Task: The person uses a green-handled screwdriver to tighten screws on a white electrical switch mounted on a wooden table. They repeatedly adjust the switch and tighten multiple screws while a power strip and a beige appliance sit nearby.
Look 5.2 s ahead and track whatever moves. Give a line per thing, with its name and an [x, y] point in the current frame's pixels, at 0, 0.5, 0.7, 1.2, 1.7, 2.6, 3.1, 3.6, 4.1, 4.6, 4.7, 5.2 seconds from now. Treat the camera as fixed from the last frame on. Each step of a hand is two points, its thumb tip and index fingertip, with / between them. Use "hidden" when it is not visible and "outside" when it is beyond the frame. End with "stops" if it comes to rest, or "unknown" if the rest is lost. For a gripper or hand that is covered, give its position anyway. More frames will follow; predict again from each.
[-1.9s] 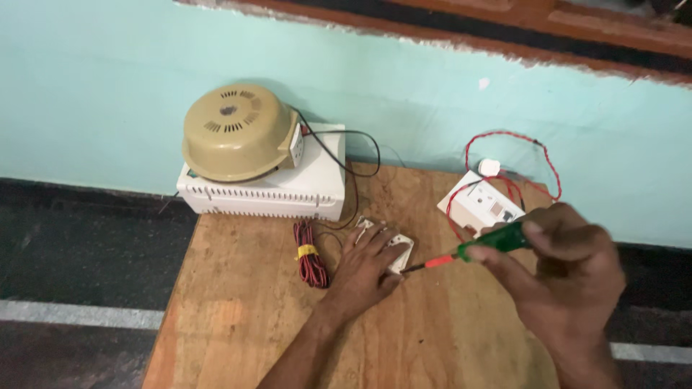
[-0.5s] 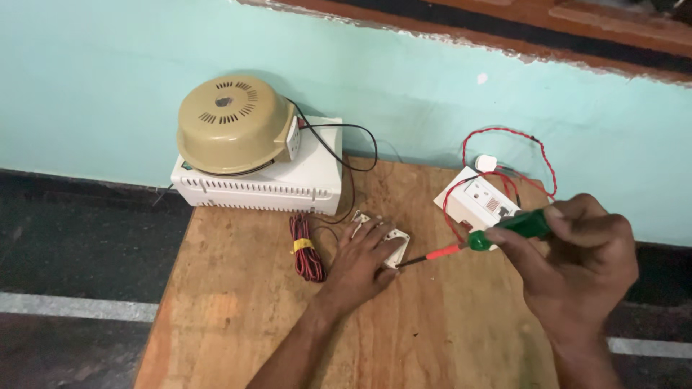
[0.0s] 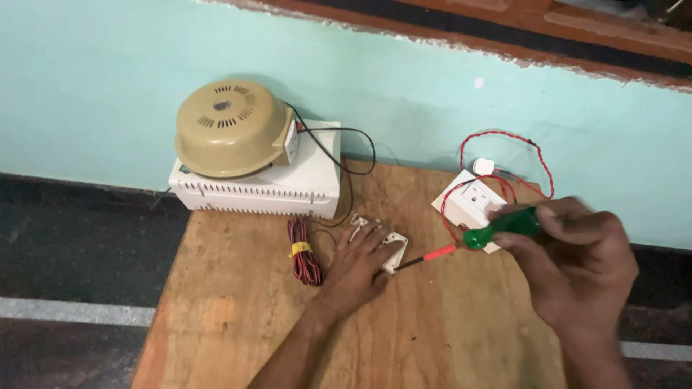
green-handled screwdriver: [469, 241] [457, 241] [464, 241] [460, 238] [466, 239] [467, 242] [491, 207] [453, 179] [450, 179] [445, 179] [442, 176] [449, 180]
left hand: [386, 274]/[400, 243] [382, 273]/[398, 243] [383, 276]/[399, 245] [385, 279]/[399, 248] [383, 271]/[399, 242] [386, 274]/[399, 244] [386, 232]/[391, 204] [405, 229]/[407, 224] [401, 229]/[409, 226] [399, 229]/[405, 232] [398, 224]/[405, 226] [397, 230]/[405, 231]
right hand: [505, 234]/[544, 220] [487, 248]/[516, 231] [490, 230]/[537, 219] [499, 234]/[539, 219] [505, 240]/[533, 227] [507, 247]/[539, 232] [532, 199]/[577, 178] [474, 160]/[497, 139] [469, 159]/[490, 144] [458, 152]/[489, 142] [458, 158]/[478, 138] [463, 158]/[494, 145]

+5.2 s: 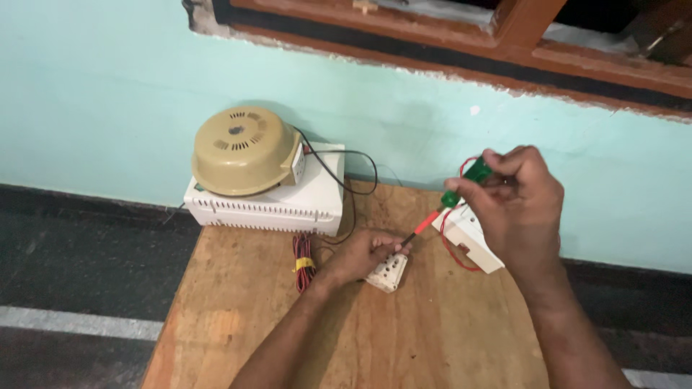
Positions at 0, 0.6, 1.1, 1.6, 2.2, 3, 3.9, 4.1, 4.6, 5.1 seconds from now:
green-handled screwdriver: [448, 202] [454, 205] [451, 199] [452, 202] [428, 234] [424, 244] [432, 238] [439, 236] [443, 241] [436, 243]
left hand: [399, 249]/[407, 251] [399, 250]/[406, 253] [400, 250]/[406, 245] [402, 254]/[409, 253] [389, 275]/[395, 267] [391, 275]/[397, 266] [377, 285]/[385, 253] [369, 281]/[386, 248] [380, 294]/[385, 255] [378, 290]/[384, 252]
right hand: [461, 182]/[490, 171] [463, 180]/[498, 166] [471, 188]/[488, 172] [465, 178]/[491, 163] [446, 219]/[468, 191] [444, 237]/[462, 216] [460, 233]/[475, 214] [463, 216]/[489, 196] [476, 212]/[514, 200] [457, 233]/[482, 209]

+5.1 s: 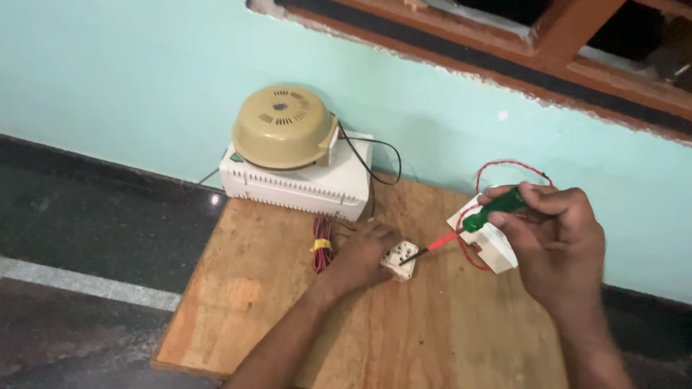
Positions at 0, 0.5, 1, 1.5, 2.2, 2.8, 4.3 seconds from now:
green-handled screwdriver: [467, 226] [464, 225] [478, 230] [536, 238] [504, 238] [506, 237] [498, 235]
left hand: [392, 276]/[401, 240] [391, 274]/[403, 240] [397, 280]/[405, 238] [409, 292]/[401, 254] [415, 291]/[422, 263] stops
right hand: [488, 218]/[515, 197] [490, 218]/[519, 201] [496, 218]/[546, 209] [582, 230]/[623, 212] [541, 231]/[565, 210] [546, 227]/[571, 208] [532, 230]/[551, 220]

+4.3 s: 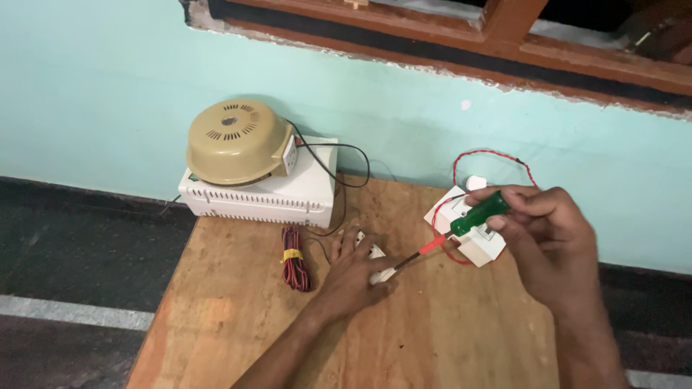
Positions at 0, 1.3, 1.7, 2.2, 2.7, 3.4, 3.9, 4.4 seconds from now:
green-handled screwdriver: [455, 230] [465, 221] [459, 221] [474, 239] [505, 246] [432, 197] [418, 185] [409, 178]
left hand: [393, 288]/[399, 262] [392, 286]/[398, 261] [391, 283]/[399, 257] [389, 292]/[381, 238] [388, 296]/[371, 241] stops
right hand: [490, 221]/[506, 209] [497, 195]/[530, 190] [485, 201]/[511, 185] [498, 225]/[533, 199] [579, 197]/[562, 192] [505, 152]/[460, 162] [463, 131]/[463, 129] [437, 146]/[442, 130]

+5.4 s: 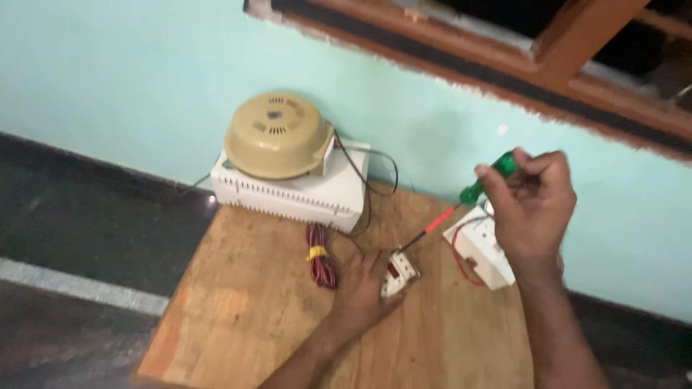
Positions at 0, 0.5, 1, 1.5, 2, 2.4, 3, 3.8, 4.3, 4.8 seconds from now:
green-handled screwdriver: [464, 201] [458, 201] [462, 204] [458, 202] [459, 195] [461, 187] [478, 205] [483, 199] [479, 198] [484, 203]
small white electrical switch with red indicator: [393, 273] [392, 275] [390, 277] [389, 273] [391, 265] [390, 255] [404, 266] [398, 271] [403, 267] [404, 269]
left hand: [402, 298]/[390, 255] [400, 295]/[390, 248] [398, 300]/[390, 248] [397, 300]/[388, 249] [398, 290]/[383, 242] [391, 276]/[387, 234] [400, 290]/[403, 248] [423, 252]/[420, 253] [407, 286]/[406, 246] [407, 286]/[405, 248]
right hand: [487, 167]/[521, 171] [486, 180]/[508, 172] [475, 175]/[503, 170] [479, 183]/[498, 172] [473, 175]/[501, 162] [479, 172]/[495, 156] [500, 195]/[516, 178] [498, 171]/[516, 168] [485, 173]/[514, 173] [497, 175]/[521, 167]

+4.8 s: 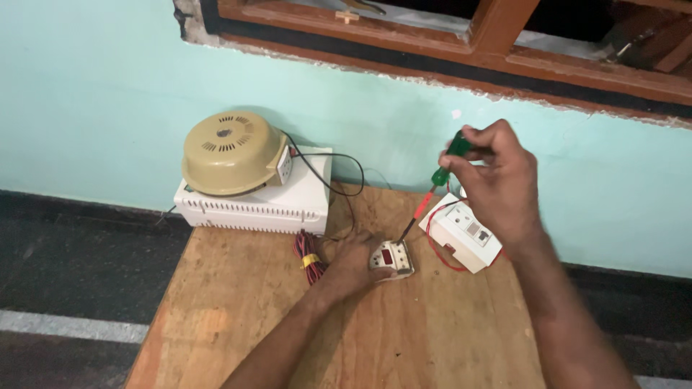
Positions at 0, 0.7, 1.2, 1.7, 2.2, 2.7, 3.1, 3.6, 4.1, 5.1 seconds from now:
green-handled screwdriver: [437, 183] [442, 181] [430, 189] [433, 194] [413, 187] [418, 184] [420, 186] [415, 188] [422, 182] [451, 171]
left hand: [391, 276]/[385, 239] [395, 273]/[379, 230] [395, 273]/[385, 238] [395, 274]/[386, 241] [395, 272]/[387, 238] [392, 268]/[389, 238] [393, 270]/[387, 237] [393, 270]/[385, 237] [393, 270]/[387, 236] [405, 226]/[413, 216]
right hand: [444, 153]/[465, 141] [454, 161]/[484, 137] [448, 173]/[468, 151] [454, 168]/[477, 163] [427, 158]/[440, 147] [432, 157]/[449, 142] [431, 155]/[448, 141] [429, 167]/[447, 158] [433, 150]/[454, 140] [463, 150]/[486, 133]

